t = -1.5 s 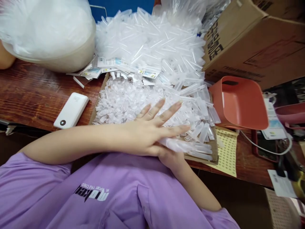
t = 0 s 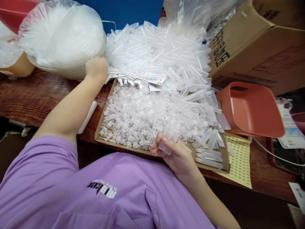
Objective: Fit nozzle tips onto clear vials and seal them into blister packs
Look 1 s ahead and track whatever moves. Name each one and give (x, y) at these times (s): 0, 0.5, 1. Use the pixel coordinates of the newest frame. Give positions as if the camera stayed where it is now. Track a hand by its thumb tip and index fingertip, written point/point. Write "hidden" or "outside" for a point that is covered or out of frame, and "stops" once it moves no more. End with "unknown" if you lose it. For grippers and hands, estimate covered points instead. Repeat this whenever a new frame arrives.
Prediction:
bunch of clear plastic vials: (168, 139) (175, 139) (184, 142)
clear pack with teal and white card: (112, 71) (141, 87) (144, 104)
left hand: (115, 65)/(111, 66) (130, 108)/(130, 99) (133, 116)/(134, 112)
right hand: (162, 140)/(157, 142) (172, 139)/(162, 142) (178, 132)/(170, 142)

